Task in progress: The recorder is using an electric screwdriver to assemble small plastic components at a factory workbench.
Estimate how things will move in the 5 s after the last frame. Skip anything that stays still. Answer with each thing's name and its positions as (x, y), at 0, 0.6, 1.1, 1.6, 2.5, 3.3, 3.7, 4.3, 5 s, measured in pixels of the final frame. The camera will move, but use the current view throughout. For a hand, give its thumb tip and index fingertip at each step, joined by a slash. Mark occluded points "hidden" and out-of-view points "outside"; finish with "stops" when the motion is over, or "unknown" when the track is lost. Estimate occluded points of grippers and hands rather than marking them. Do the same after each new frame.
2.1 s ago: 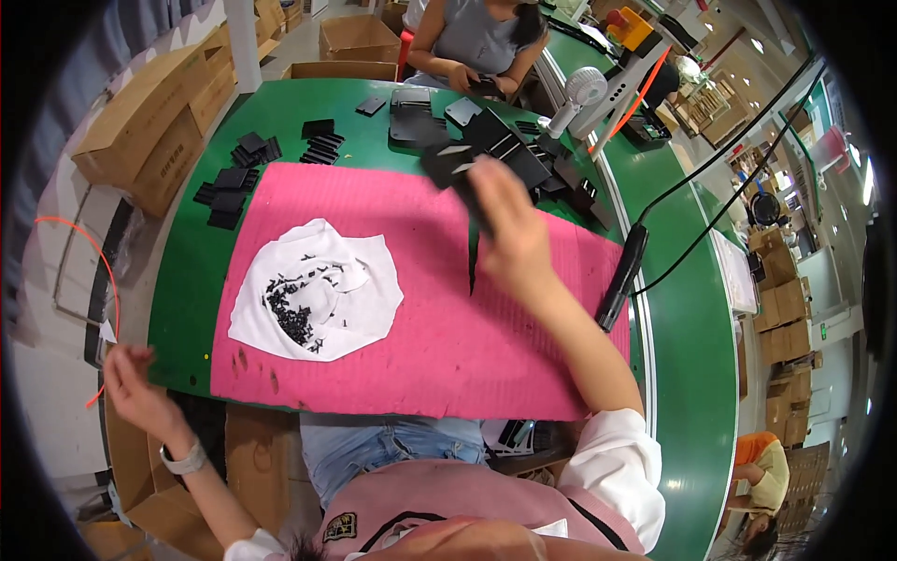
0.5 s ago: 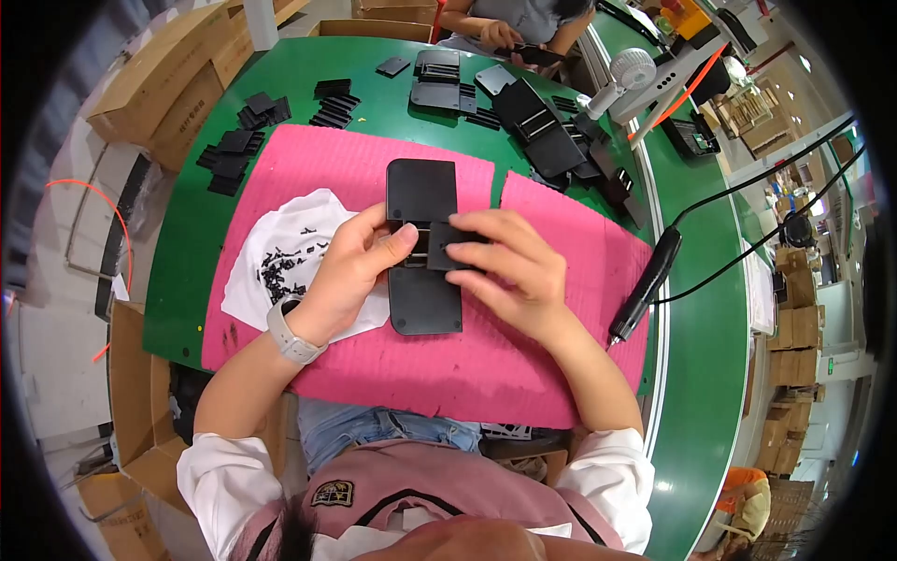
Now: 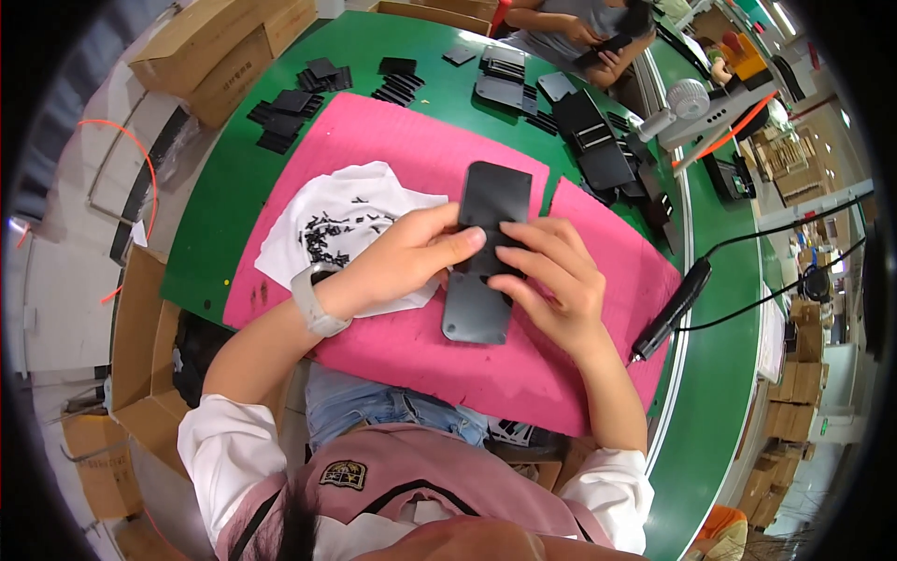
black plastic stand base with metal rods: (485, 252) (513, 294) (525, 307) (519, 316) stops
small black plastic cover plate: (491, 252) hidden hidden (523, 316) stops
black electric screwdriver: (673, 309) (673, 309) (673, 309) (673, 309) (627, 306) (711, 279) (691, 328) (684, 318) (692, 312)
left hand: (477, 239)/(488, 220) (318, 205)/(316, 198) (296, 172)/(289, 160) (291, 144)/(285, 132) (261, 137)/(263, 126) (523, 290)/(520, 303) (526, 308)/(522, 307) (521, 321)/(520, 297) (515, 300)/(498, 274)
right hand: (502, 283)/(514, 250) (507, 325)/(529, 303) (521, 353)/(547, 337) (552, 320)/(583, 299) (660, 265)/(658, 274) (776, 269)/(744, 199) (770, 384)/(767, 304) (757, 339)/(724, 265) (670, 331)/(653, 270)

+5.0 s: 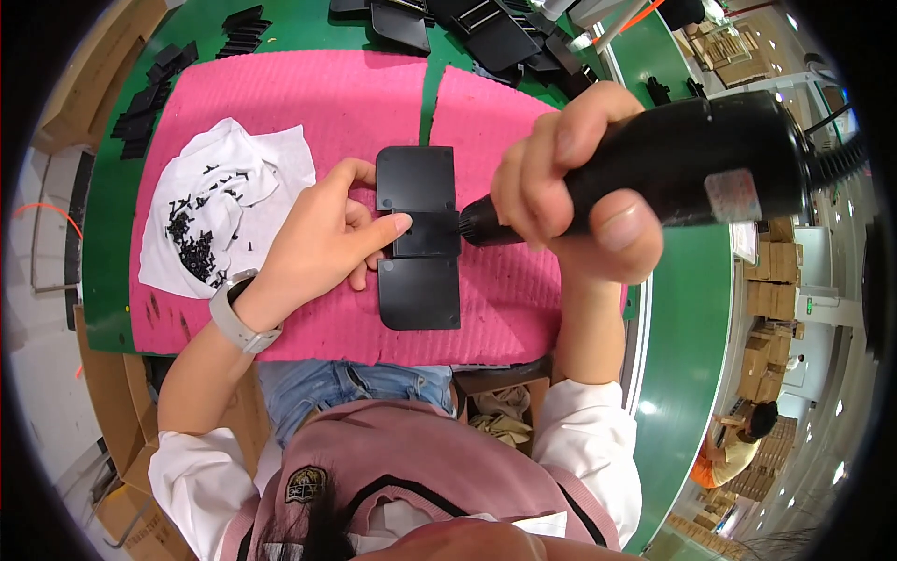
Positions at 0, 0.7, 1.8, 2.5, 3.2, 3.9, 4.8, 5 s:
black plastic stand base with metal rods: (418, 237) (416, 235) (413, 241) (413, 241) (418, 237) (415, 243) (401, 266) (287, 234)
small black plastic cover plate: (425, 234) (422, 232) (426, 246) (426, 246) (419, 236) (418, 242) (340, 241) (300, 242)
black electric screwdriver: (645, 171) (637, 226) (602, 212) (609, 210) (605, 185) (596, 161) (622, 202) (622, 202)
left hand: (402, 220)/(381, 195) (400, 217)/(376, 202) (397, 201)/(425, 205) (405, 235)/(407, 217) (401, 222)/(393, 204) (395, 228)/(385, 218) (347, 268)/(353, 222) (217, 227)/(177, 148)
right hand: (611, 206)/(557, 116) (576, 245)/(554, 153) (715, 272)/(660, 153) (736, 240)/(680, 139) (596, 209)/(528, 105) (419, 235)/(432, 153) (400, 284)/(391, 234) (315, 293)/(339, 236)

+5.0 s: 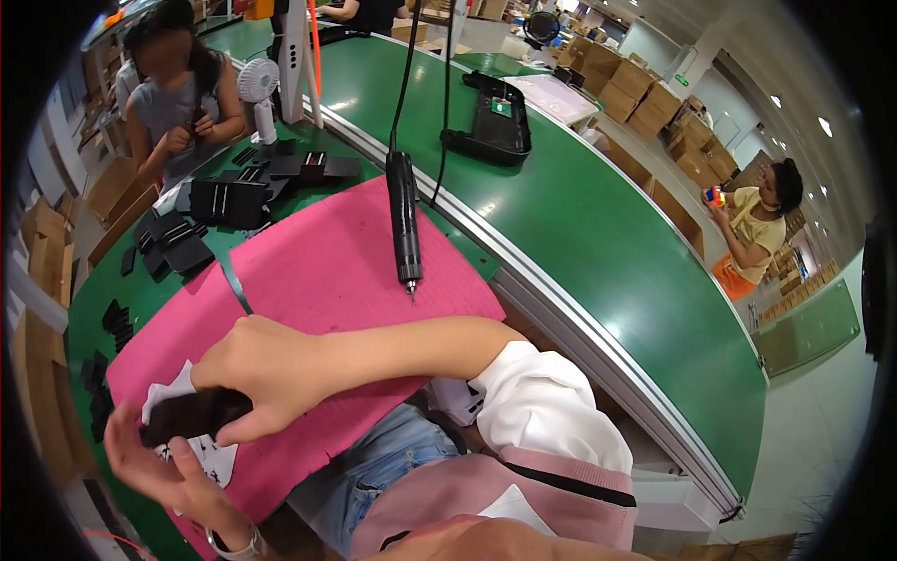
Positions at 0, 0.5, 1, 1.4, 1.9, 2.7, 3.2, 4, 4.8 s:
black plastic stand base with metal rods: (196, 415) (167, 518) hidden hidden hidden hidden hidden hidden hidden
small black plastic cover plate: (200, 414) (165, 517) hidden hidden hidden hidden hidden hidden hidden
black plastic stand base with metal rods: (227, 203) (227, 203) (225, 200) (155, 251) (104, 427) (127, 430) (152, 406) (205, 362) (256, 356)
small black plastic cover plate: hidden hidden hidden hidden (104, 326) (113, 430) (114, 427) (190, 368) (252, 356)
left hand: (171, 435)/(131, 410) (128, 530)/(133, 509) outside (123, 509)/(108, 481) (93, 435)/(88, 419) (109, 432)/(111, 403) unknown
right hand: (236, 438)/(222, 400) (244, 366)/(228, 368) (240, 218)/(227, 173) (177, 287)/(168, 221) (109, 319)/(95, 305) (128, 405)/(113, 392) (129, 407)/(119, 405) (201, 328)/(202, 310) (264, 331)/(265, 304)

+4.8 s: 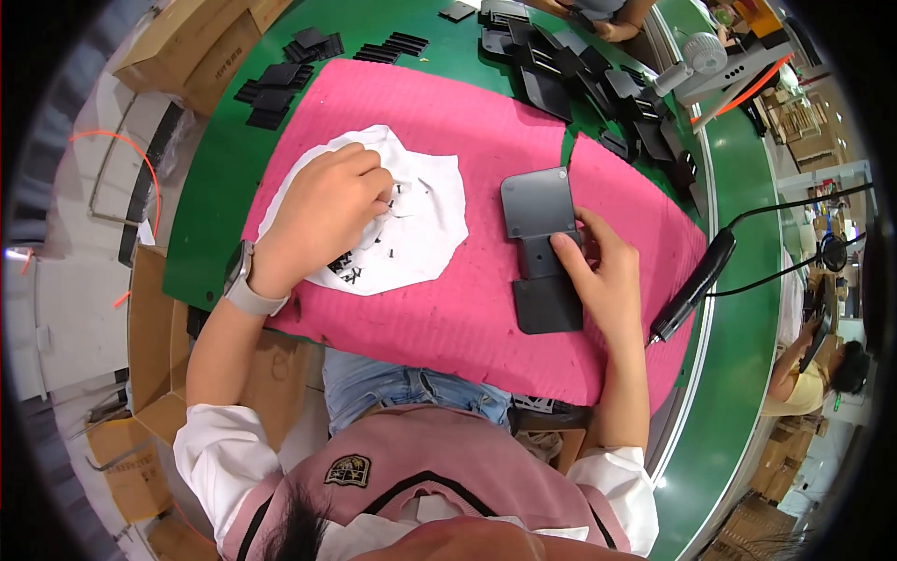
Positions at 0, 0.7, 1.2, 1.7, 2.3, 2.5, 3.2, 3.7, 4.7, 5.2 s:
black electric screwdriver: (694, 285) (701, 286) (699, 249) (748, 295) (707, 261) (699, 253) (719, 260) (728, 303) (714, 315) (701, 291)
black plastic stand base with metal rods: (542, 252) (543, 272) (543, 272) (543, 272) (543, 272) (543, 272) (530, 266) (537, 269) stops
small black plastic cover plate: (548, 255) (552, 274) (552, 274) (552, 274) (552, 274) (552, 274) (537, 266) (545, 269) stops
left hand: (378, 207)/(378, 197) (375, 175)/(375, 173) (497, 256)/(504, 245) (514, 274)/(519, 254) (508, 279)/(513, 263) (506, 254)/(510, 245) (513, 249)/(503, 213) (522, 267)/(526, 245) (513, 266)/(524, 268) (497, 256)/(499, 224)
right hand: (558, 237)/(574, 214) (691, 271)/(713, 268) (705, 258)/(694, 218) (837, 347)/(804, 210) (777, 245)/(729, 174) (775, 227)/(737, 183) (690, 263)/(660, 188) (770, 334)/(732, 233) (769, 373)/(747, 276) (757, 361)/(734, 255)

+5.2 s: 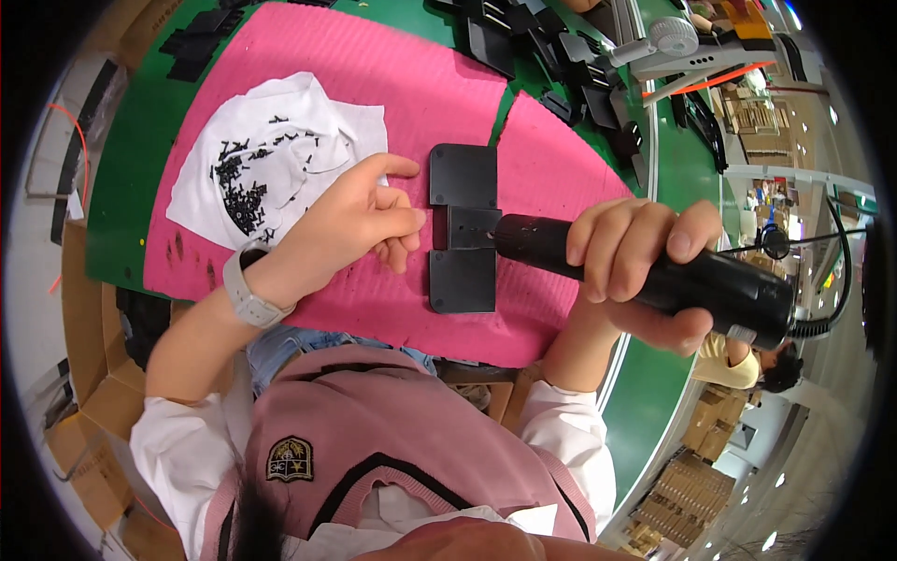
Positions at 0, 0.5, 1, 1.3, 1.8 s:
black electric screwdriver: (645, 273) (612, 277) (594, 258) (586, 258) (601, 273)
left hand: (419, 216)/(424, 180) (449, 220)/(438, 197) stops
right hand: (702, 354)/(687, 244) (647, 357)/(642, 240) (579, 350)/(568, 227) (563, 352)/(557, 231) (537, 339)/(544, 228)

